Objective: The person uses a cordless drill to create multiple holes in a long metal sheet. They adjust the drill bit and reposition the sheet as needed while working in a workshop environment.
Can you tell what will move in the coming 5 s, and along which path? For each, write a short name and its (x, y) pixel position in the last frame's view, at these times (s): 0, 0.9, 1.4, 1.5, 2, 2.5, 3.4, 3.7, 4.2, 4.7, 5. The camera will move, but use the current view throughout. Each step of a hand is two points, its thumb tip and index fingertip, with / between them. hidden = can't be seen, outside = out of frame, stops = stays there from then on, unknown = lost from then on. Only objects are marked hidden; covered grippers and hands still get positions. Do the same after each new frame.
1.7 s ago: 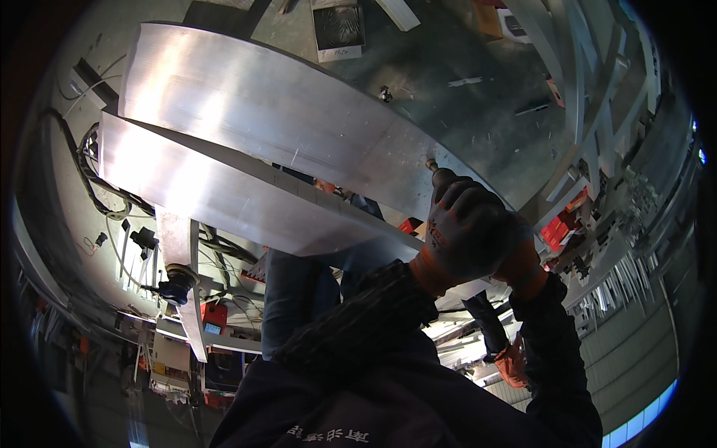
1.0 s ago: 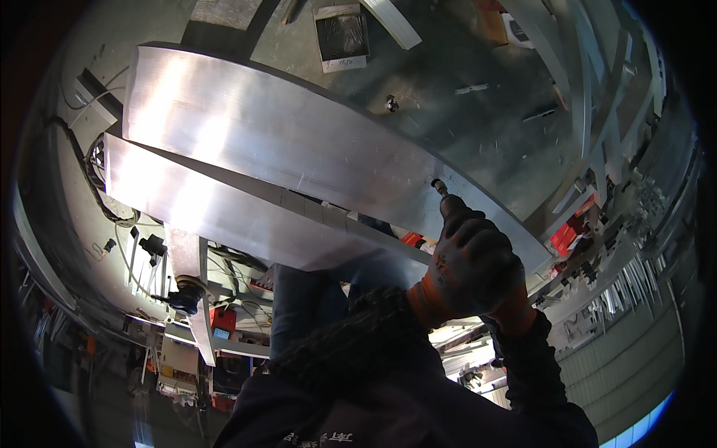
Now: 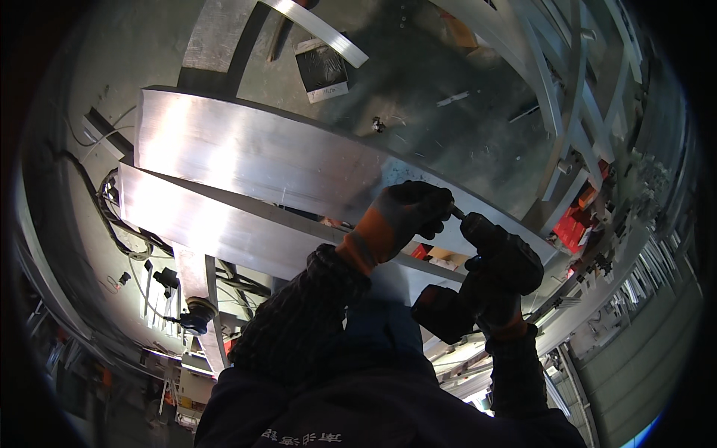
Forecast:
black cordless drill: (495, 260) (491, 276) (490, 278) (488, 277) (487, 277) (476, 275) (420, 246) (419, 244) (408, 227) (407, 217) (425, 224)
left hand: (442, 202)/(448, 204) (421, 235)/(440, 219) (429, 237)/(442, 225) (428, 237)/(439, 225) (423, 224)/(440, 211) (408, 143)/(400, 134) (437, 290)/(441, 248) (438, 286)/(441, 244) (446, 275)/(453, 245) (441, 267)/(444, 237) (422, 248)/(418, 225)
right hand: (472, 281)/(469, 263) (470, 289)/(469, 273) (472, 287)/(473, 277) (467, 288)/(467, 278) (464, 277)/(468, 264) (463, 284)/(468, 264) (412, 279)/(423, 245) (413, 274)/(423, 244) (399, 287)/(411, 257) (395, 290)/(400, 252) (432, 290)/(433, 255)

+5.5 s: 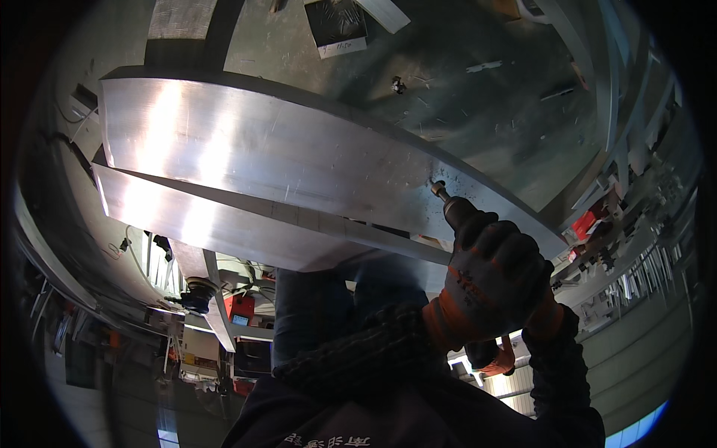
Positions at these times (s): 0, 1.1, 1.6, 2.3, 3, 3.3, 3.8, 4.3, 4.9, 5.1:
black cordless drill: (468, 227) (456, 226) (455, 227) (452, 225) stops
left hand: (532, 280)/(541, 246) (493, 283)/(496, 269) (499, 287)/(507, 264) (492, 276)/(499, 258) (506, 278)/(513, 259) (514, 282)/(515, 265) (510, 291)/(518, 269) (494, 292)/(506, 276) (502, 288)/(506, 273) (511, 277)/(513, 265)
right hand: (478, 295)/(482, 261) (457, 288)/(469, 264) (456, 274)/(468, 254) (452, 278)/(468, 254) (459, 275)/(479, 245) (461, 279)/(477, 260) (459, 273)/(471, 250) (449, 277)/(461, 252) (452, 285)/(463, 263) (461, 277)/(474, 258)

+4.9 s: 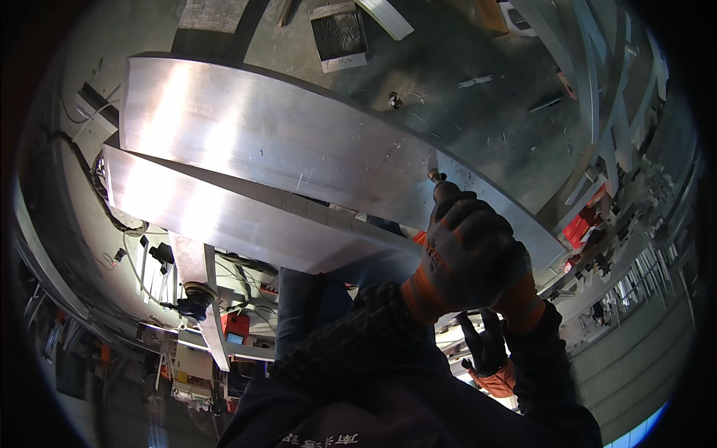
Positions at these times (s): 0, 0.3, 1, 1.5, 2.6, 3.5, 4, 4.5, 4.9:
black cordless drill: (457, 209) (458, 207) (456, 206) (456, 210) (513, 212) (440, 223) (417, 212) (415, 210) (411, 205)
left hand: (508, 265)/(510, 247) (516, 250)/(516, 238) (507, 255)/(509, 235) (500, 253)/(501, 240) (478, 259)/(482, 230) (469, 294)/(470, 261) (470, 282)/(471, 247) (471, 274)/(469, 245) (470, 272)/(465, 244)
right hand: (457, 275)/(467, 252) (465, 266)/(477, 245) (464, 259)/(477, 235) (457, 261)/(466, 241) (489, 234)/(483, 198) (462, 279)/(449, 247) (415, 281)/(422, 251) (411, 282)/(423, 250) (410, 279)/(417, 249)

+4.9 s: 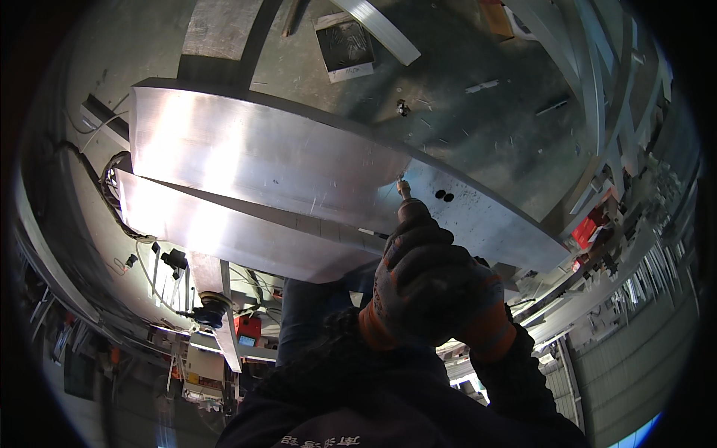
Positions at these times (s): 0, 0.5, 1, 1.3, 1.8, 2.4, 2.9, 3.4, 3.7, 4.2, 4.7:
black cordless drill: (420, 227) (419, 223) (408, 223) (423, 229) (422, 224) (429, 217) (424, 213) (427, 216) stops
left hand: (472, 294)/(469, 271) (458, 285)/(465, 259) (449, 295)/(442, 265) (463, 296)/(464, 276) (466, 288)/(460, 263) (482, 255)/(478, 237) (477, 256)/(472, 238) (478, 274)/(472, 248) (487, 273)/(484, 245) (482, 271)/(474, 248) (479, 282)/(474, 256)
right hand: (419, 294)/(426, 265) (415, 302)/(433, 265) (407, 304)/(430, 272) (421, 297)/(440, 270) (428, 289)/(446, 263) (446, 267)/(460, 248) (447, 265)/(461, 240) (442, 274)/(452, 238) (452, 274)/(461, 246) (437, 279)/(444, 248) (436, 288)/(442, 255)

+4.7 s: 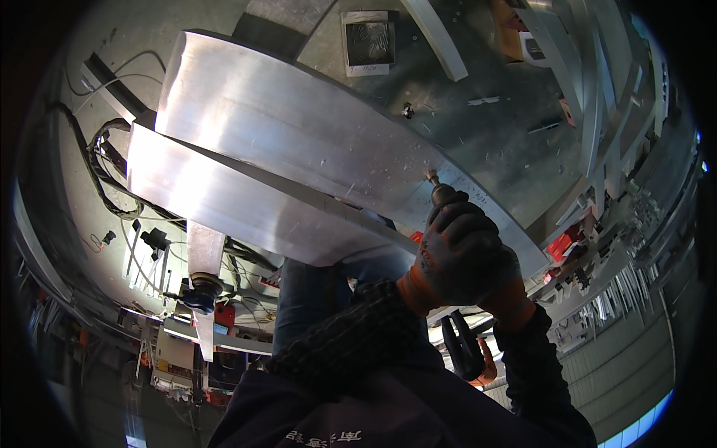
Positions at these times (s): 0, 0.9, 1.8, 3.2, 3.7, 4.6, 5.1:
black cordless drill: (453, 208) (451, 209) (452, 207) (450, 207) (447, 197) (456, 223) (398, 245)
left hand: (494, 269)/(495, 245) (480, 252)/(484, 235) (495, 260)/(496, 236) (493, 264)/(495, 239) (481, 247)/(485, 222) (435, 244)/(433, 255) (376, 249)/(365, 272)
right hand: (447, 276)/(456, 247) (446, 273)/(460, 243) (450, 270)/(463, 242) (445, 282)/(455, 246) (443, 259)/(451, 234) (439, 291)/(451, 256) (396, 304)/(404, 268)

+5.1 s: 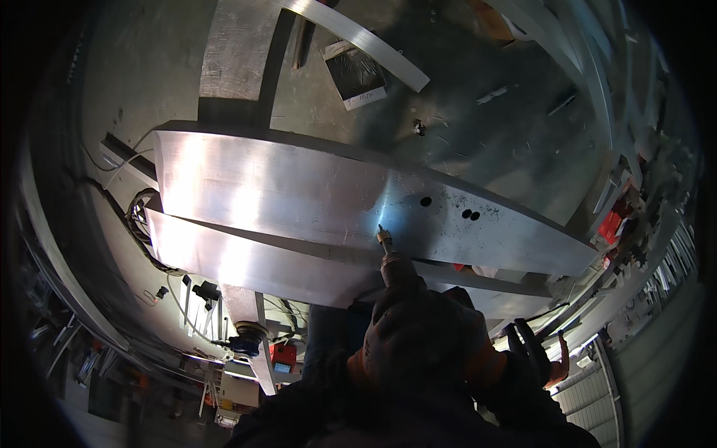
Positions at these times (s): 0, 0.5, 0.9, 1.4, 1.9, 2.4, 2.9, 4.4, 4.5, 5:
black cordless drill: (406, 282) (410, 257) (411, 250) (410, 247) (396, 242) (403, 238) (422, 310) (508, 356) (506, 351) (495, 357)
long aluminum beam with drilled holes: (353, 199) (353, 199) (353, 199) (353, 199) (353, 199) (353, 199) (353, 199) (492, 209) (528, 232) (509, 234)
left hand: (379, 291)/(366, 317) (411, 322)/(413, 314) (455, 334)/(460, 302) (456, 339)/(460, 312) (432, 331)/(429, 289) (454, 306)/(447, 276) (441, 339)/(445, 324) (511, 236)/(488, 218) (523, 270)/(537, 220) (492, 254)/(494, 200)
right hand: (414, 341)/(421, 303) (408, 329)/(419, 288) (412, 330)/(428, 279) (412, 321)/(423, 276) (397, 325)/(415, 284) (417, 315)/(435, 276) (423, 331)/(443, 278) (500, 364)/(513, 346) (498, 362)/(507, 343) (484, 372)/(500, 347)

